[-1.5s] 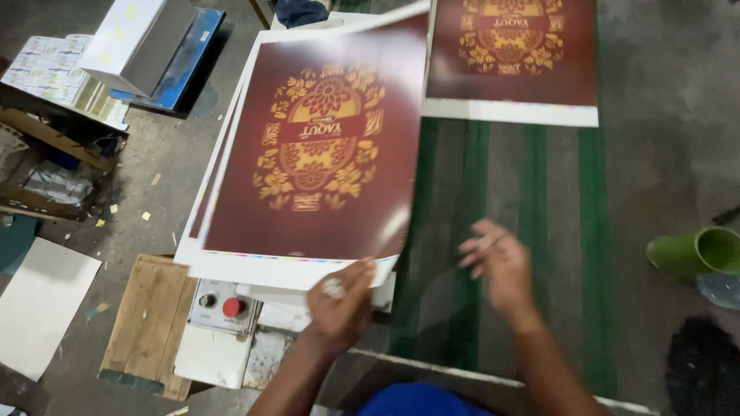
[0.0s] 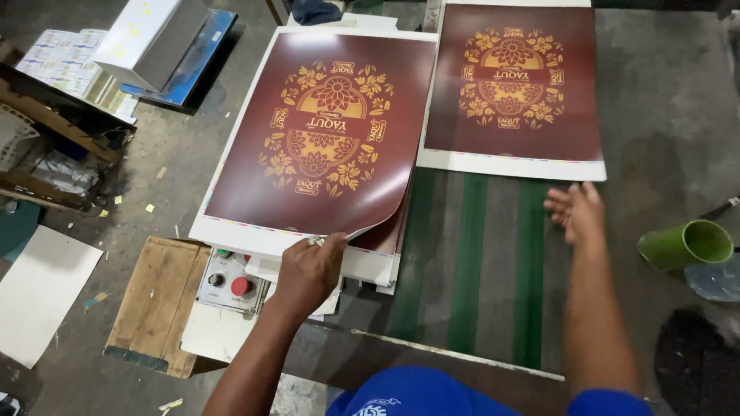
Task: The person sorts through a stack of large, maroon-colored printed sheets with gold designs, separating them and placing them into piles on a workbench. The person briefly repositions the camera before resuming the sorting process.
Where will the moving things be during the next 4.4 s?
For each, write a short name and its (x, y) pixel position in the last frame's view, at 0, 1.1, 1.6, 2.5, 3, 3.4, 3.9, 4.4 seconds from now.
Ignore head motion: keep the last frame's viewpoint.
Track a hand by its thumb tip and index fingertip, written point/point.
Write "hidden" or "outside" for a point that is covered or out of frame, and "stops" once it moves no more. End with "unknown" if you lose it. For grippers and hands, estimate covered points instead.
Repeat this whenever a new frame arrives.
maroon and gold printed sheet: (511, 81) (574, 111) hidden hidden hidden hidden hidden hidden
maroon and gold printed sheet: (324, 129) (454, 236) (527, 176) (533, 48) hidden hidden hidden hidden
maroon and gold printed sheet: hidden (307, 189) (307, 189) (398, 197) (510, 222) (528, 212) (523, 120) (578, 204)
maroon and gold printed sheet: hidden hidden hidden (326, 135) (326, 135) (326, 135) (328, 137) (326, 157)
left hand: (341, 246)/(342, 238) (440, 295)/(449, 275) (383, 278)/(372, 240) (458, 287)/(450, 288) (401, 266)/(385, 229) (380, 273)/(371, 234) (364, 267)/(369, 253) (348, 252)/(340, 252)
right hand: (574, 186)/(585, 180) (498, 301)/(504, 287) (553, 269)/(555, 257) (443, 297)/(443, 273) (546, 307)/(547, 295) (556, 294)/(556, 284) (540, 193)/(531, 190) (503, 291)/(497, 274)

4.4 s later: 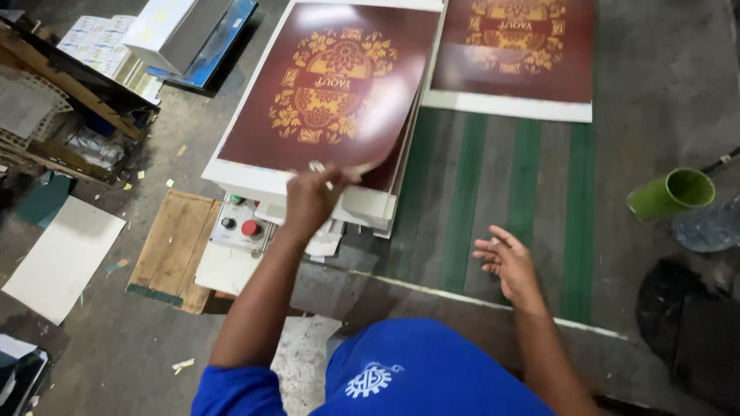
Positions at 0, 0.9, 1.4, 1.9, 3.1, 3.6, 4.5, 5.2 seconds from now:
maroon and gold printed sheet: (330, 88) (444, 133) (498, 142) (499, 107) outside outside hidden hidden
maroon and gold printed sheet: hidden (290, 95) (290, 95) (317, 76) outside (442, 58) outside outside
maroon and gold printed sheet: hidden hidden hidden hidden hidden (305, 67) (332, 44) (389, 59)
left hand: (347, 176)/(340, 176) (400, 222)/(401, 206) (355, 214)/(351, 191) (343, 201)/(343, 194) (344, 173)/(347, 154) (389, 199)/(378, 167) (329, 179)/(333, 159) (430, 204)/(437, 185)
right hand: (496, 241)/(491, 229) (507, 261)/(514, 247) (560, 271)/(563, 259) (546, 209)/(550, 200) (494, 107)/(485, 114) (532, 184)/(538, 164) (573, 80)/(603, 78) (453, 188)/(450, 184)

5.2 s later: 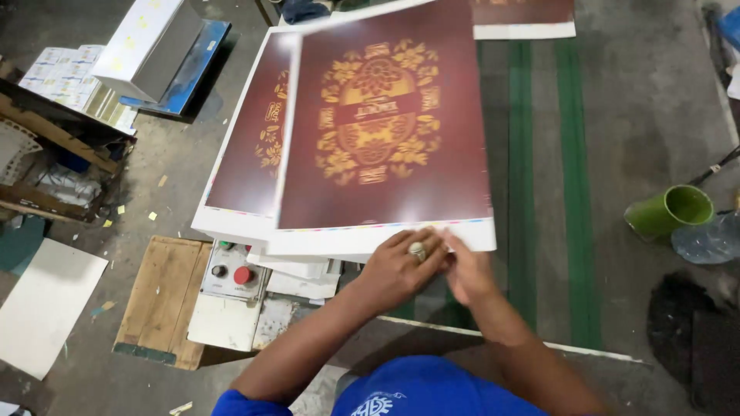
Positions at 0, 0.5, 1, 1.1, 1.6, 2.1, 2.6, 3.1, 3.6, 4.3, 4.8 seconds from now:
maroon and gold printed sheet: (379, 119) (514, 127) (498, 49) (498, 37) (520, 2) hidden hidden hidden hidden hidden hidden
maroon and gold printed sheet: (254, 133) (254, 133) (321, 107) (321, 105) (368, 97) (518, 134) (506, 77) (496, 25) (496, 25) hidden hidden
maroon and gold printed sheet: hidden hidden hidden hidden hidden (341, 123) (348, 116) (323, 114) (474, 160) (513, 126) (513, 67)
maroon and gold printed sheet: hidden hidden hidden hidden hidden hidden hidden hidden (299, 152) (327, 137) (326, 136)
left hand: (433, 267)/(439, 248) (350, 264)/(332, 225) (321, 250)/(324, 238) (325, 248)/(325, 237) (422, 239)/(423, 223) (370, 271)/(346, 222) (338, 263)/(345, 244) (336, 243)/(343, 221) (389, 272)/(376, 242) (344, 270)/(351, 250) (312, 255)/(319, 233)
right hand: (452, 234)/(449, 228) (585, 229)/(591, 216) (553, 110)/(548, 113) (555, 107)/(558, 110) (463, 244)/(459, 235) (590, 253)/(593, 243) (561, 158)/(559, 156) (493, 219)/(491, 204) (550, 274)/(565, 258) (575, 212)/(579, 208) (550, 169)/(543, 174)

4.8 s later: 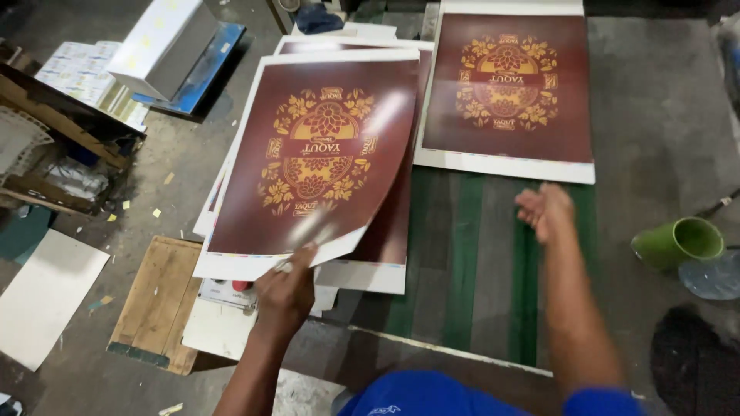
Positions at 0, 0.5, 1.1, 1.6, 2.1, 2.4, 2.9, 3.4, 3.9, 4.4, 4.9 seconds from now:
maroon and gold printed sheet: (509, 87) (508, 103) (508, 103) hidden hidden hidden hidden hidden hidden hidden hidden
maroon and gold printed sheet: (318, 154) (390, 199) (519, 218) (515, 144) (507, 360) (507, 360) hidden hidden hidden hidden hidden
maroon and gold printed sheet: (382, 243) (382, 243) (323, 170) (325, 187) (367, 280) (454, 264) (490, 280) (493, 197) (452, 329) (452, 329) hidden
maroon and gold printed sheet: hidden hidden hidden hidden (216, 348) (216, 348) (262, 279) (251, 281) (279, 215) outside (494, 323)
maroon and gold printed sheet: hidden hidden hidden hidden hidden hidden hidden hidden hidden (264, 172) (328, 161)
left hand: (304, 266)/(311, 245) (427, 315)/(429, 286) (318, 281)/(324, 264) (326, 301)/(333, 278) (425, 362)/(424, 334) (355, 268)/(350, 246) (336, 263)/(329, 239) (308, 241)/(308, 241) (287, 208)/(284, 208) (391, 316)/(395, 299) (346, 266)/(339, 246)
right hand: (545, 186)/(539, 191) (478, 291)/(475, 277) (578, 337)/(583, 329) (554, 225)/(547, 221) (441, 335)/(433, 314) (534, 366)/(540, 355) (550, 369)/(559, 357) (541, 261)/(534, 256) (468, 338)/(465, 315) (484, 340)/(488, 326) (581, 415)/(589, 401)

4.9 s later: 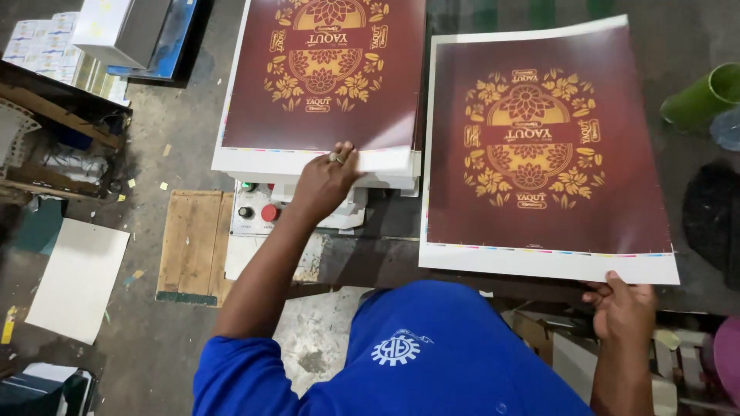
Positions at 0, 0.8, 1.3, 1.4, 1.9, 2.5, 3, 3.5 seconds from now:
maroon and gold printed sheet: (532, 141) (546, 35) (546, 35) hidden hidden hidden hidden hidden
maroon and gold printed sheet: (326, 52) (323, 66) (442, 107) (487, 114) (530, 148) (509, 64) (529, 10) (529, 10)
left hand: (363, 172)/(351, 153) (349, 189)/(348, 173) (411, 197)/(401, 166) (385, 183)/(372, 149) (371, 178)/(358, 145) (322, 188)/(315, 173) (259, 213)/(233, 207) (258, 221)/(226, 220)
right hand: (609, 273)/(615, 260) (545, 167)/(546, 161) (547, 228)/(552, 216) (581, 246)/(588, 236) (614, 274)/(617, 263) (584, 161)/(581, 157) (540, 222)/(544, 206) (538, 232)/(539, 217)

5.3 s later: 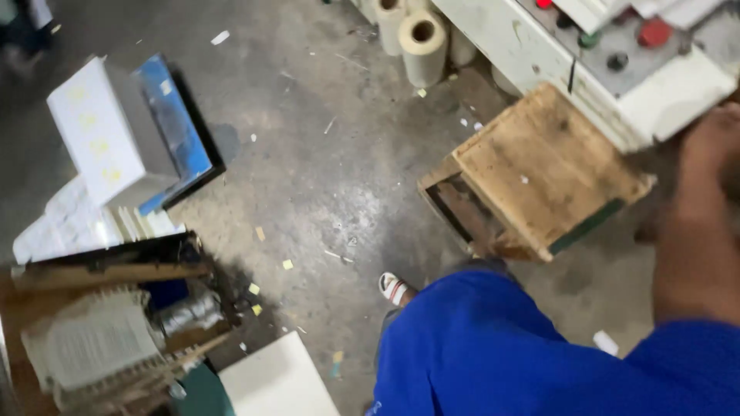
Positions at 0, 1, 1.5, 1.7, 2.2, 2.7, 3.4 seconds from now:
left hand: (364, 387)/(358, 391) outside outside outside outside outside outside

